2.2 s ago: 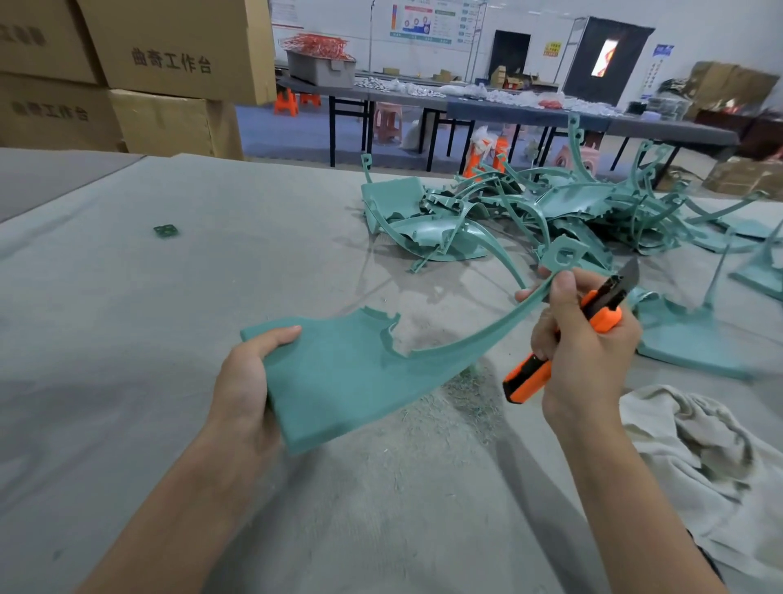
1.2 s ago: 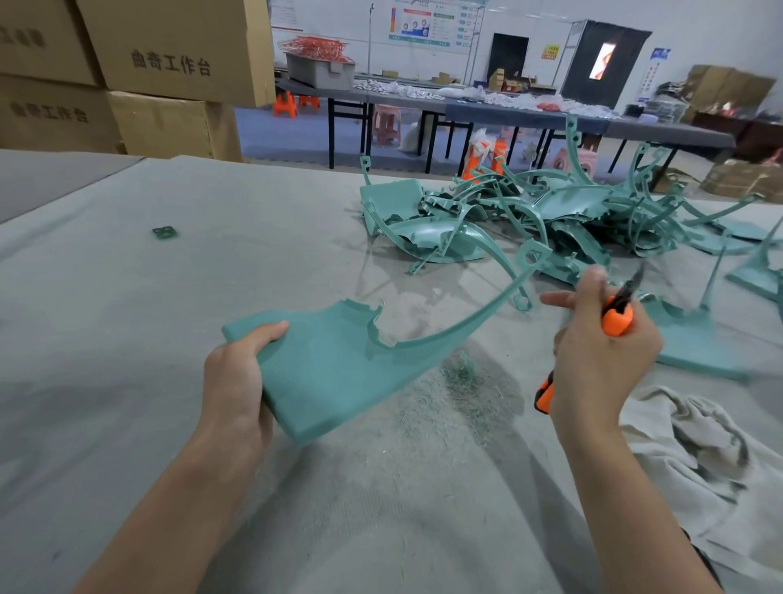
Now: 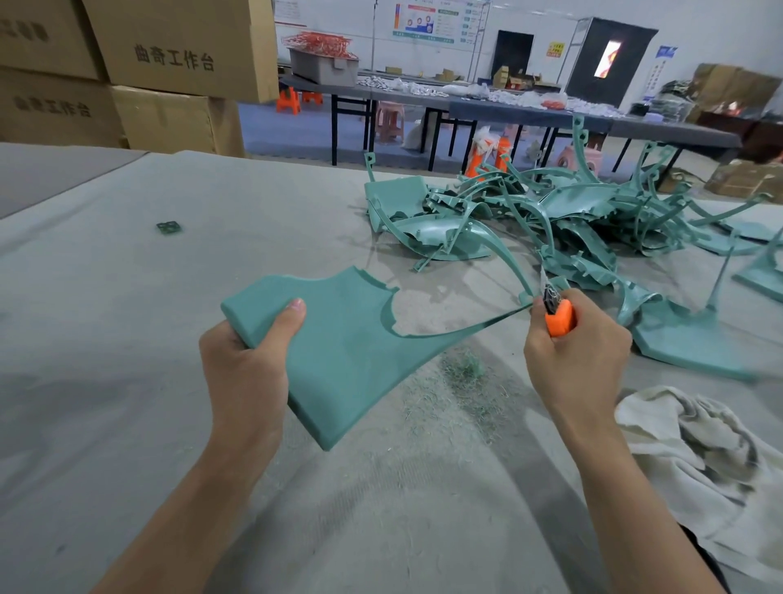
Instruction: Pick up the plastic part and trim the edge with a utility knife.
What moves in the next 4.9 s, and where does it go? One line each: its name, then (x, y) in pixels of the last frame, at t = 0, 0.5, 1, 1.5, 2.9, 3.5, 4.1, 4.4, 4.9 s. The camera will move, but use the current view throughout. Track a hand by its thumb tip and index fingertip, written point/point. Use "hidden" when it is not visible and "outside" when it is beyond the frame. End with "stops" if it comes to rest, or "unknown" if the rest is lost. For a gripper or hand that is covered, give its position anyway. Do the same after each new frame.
teal plastic part with curved arm: (355, 343) (338, 319) (339, 335) (331, 345) (241, 384) (235, 384) (241, 384) (240, 377) (336, 318)
orange and black utility knife: (558, 318) (584, 317) (601, 316) (572, 314) (469, 354) (470, 352) (472, 357) (480, 359) (456, 358)
left hand: (299, 299)/(304, 292) (286, 289)/(299, 306) (283, 294)/(288, 302) (279, 294)/(281, 299) (391, 355)/(390, 362) (370, 350)/(371, 359) (401, 357)/(401, 361) (386, 344)/(385, 354) (397, 347)/(428, 366)
right hand: (541, 308)/(552, 334) (560, 307)/(575, 341) (549, 292)/(568, 264) (508, 299)/(534, 286) (405, 351)/(418, 341) (398, 349)/(417, 341) (410, 352)/(426, 343) (404, 346)/(426, 341) (383, 356)/(415, 358)

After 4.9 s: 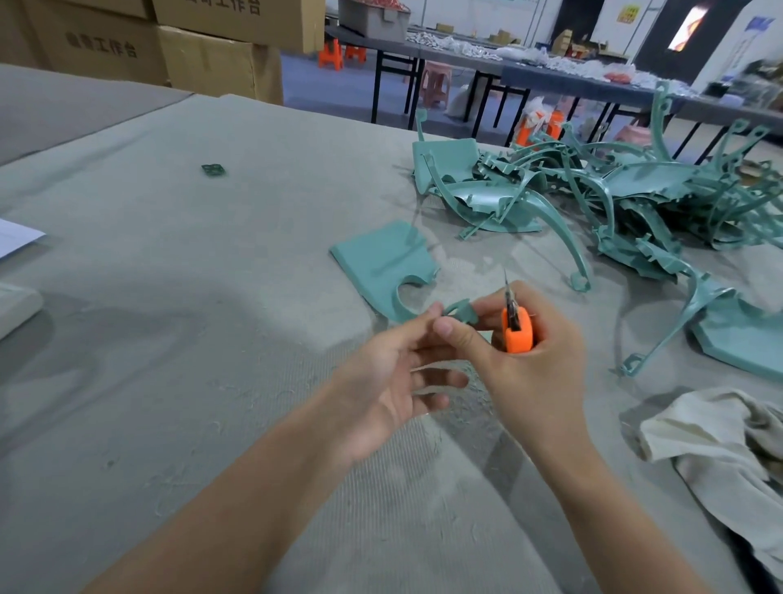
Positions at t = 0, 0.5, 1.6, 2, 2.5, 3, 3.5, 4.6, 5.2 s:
teal plastic part with curved arm: (388, 272) (388, 271) (329, 185) (339, 195) (335, 243) (315, 230) (267, 152) (291, 129) (285, 145)
orange and black utility knife: (516, 328) (526, 346) (519, 334) (517, 334) (508, 334) (507, 338) (542, 305) (545, 340) (547, 337)
left hand: (450, 310)/(478, 335) (446, 304)/(450, 329) (448, 295)/(471, 314) (449, 300)/(467, 319) (438, 298)/(457, 319) (444, 300)/(464, 321) (448, 297)/(463, 311) (468, 324)/(465, 325) (457, 319)/(462, 310)
right hand: (435, 318)/(469, 323) (511, 286)/(490, 308) (479, 318)/(479, 338) (479, 316)/(473, 343) (467, 317)/(474, 347) (494, 281)/(479, 330) (515, 277)/(492, 307) (467, 349)/(480, 342) (485, 336)/(488, 335)

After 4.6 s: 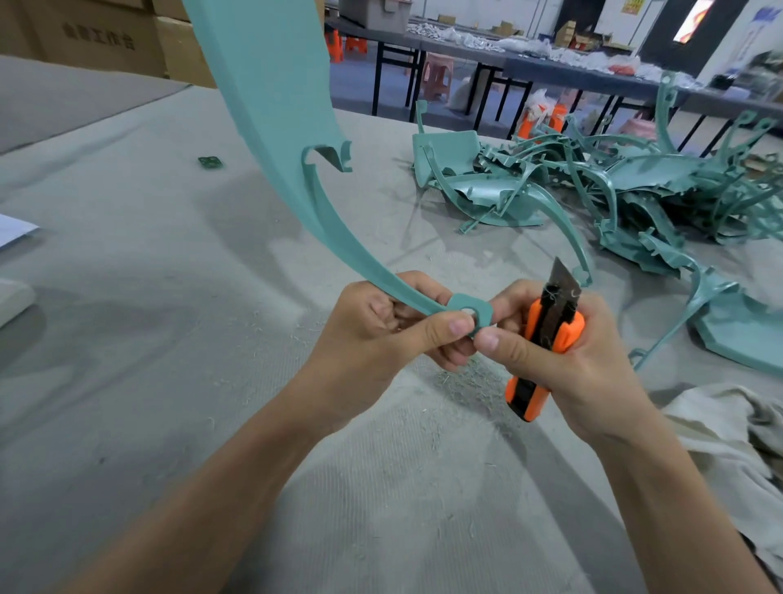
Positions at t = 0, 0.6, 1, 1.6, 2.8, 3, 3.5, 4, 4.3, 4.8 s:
teal plastic part with curved arm: (284, 116) (278, 134) (268, 141) (379, 130) (384, 157) (395, 158) (390, 157) (375, 156) (396, 158) (381, 167)
orange and black utility knife: (547, 337) (550, 335) (553, 337) (542, 335) (467, 435) (461, 433) (453, 420) (462, 416) (468, 426) (497, 365)
left hand: (468, 320)/(465, 321) (456, 314)/(462, 305) (456, 319)/(454, 307) (401, 255)/(424, 271) (396, 248)/(401, 292) (399, 251)/(405, 296) (390, 251)/(404, 296) (387, 248)/(401, 291) (398, 253)/(406, 301) (383, 256)/(383, 298)
right hand: (466, 346)/(480, 338) (485, 333)/(488, 331) (488, 332)/(493, 331) (468, 342)/(505, 341) (464, 305)/(468, 420) (445, 322)/(473, 426) (446, 339)/(487, 424) (455, 326)/(482, 409) (440, 350)/(482, 434) (421, 380)/(439, 392)

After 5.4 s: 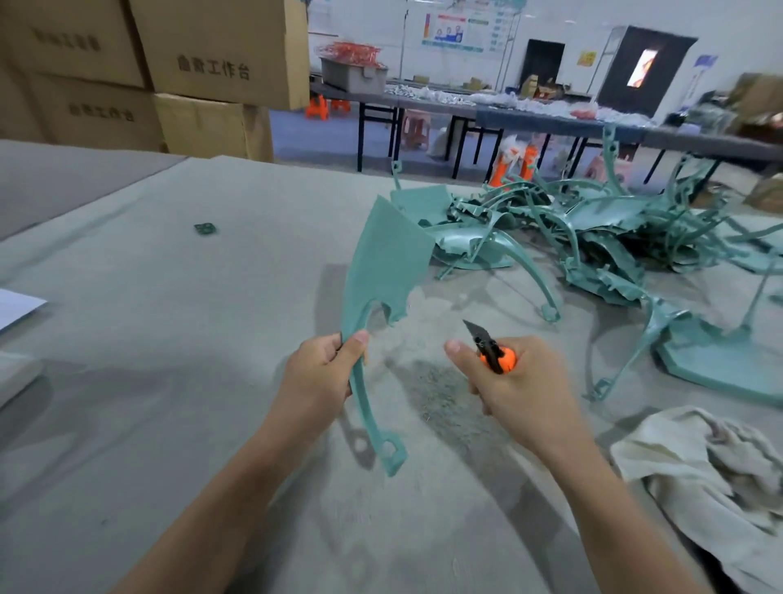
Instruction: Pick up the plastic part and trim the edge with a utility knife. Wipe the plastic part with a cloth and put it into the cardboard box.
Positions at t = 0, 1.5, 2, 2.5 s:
teal plastic part with curved arm: (382, 276) (405, 185) (516, 169) (471, 261)
off-white cloth: (710, 484) (765, 277) (311, 305) (556, 103)
left hand: (362, 330)/(358, 365) (322, 274)/(350, 332) (333, 301)/(324, 369) (335, 315)/(381, 389)
right hand: (445, 341)/(491, 391) outside/(769, 240) (291, 211)/(342, 243) outside/(586, 99)

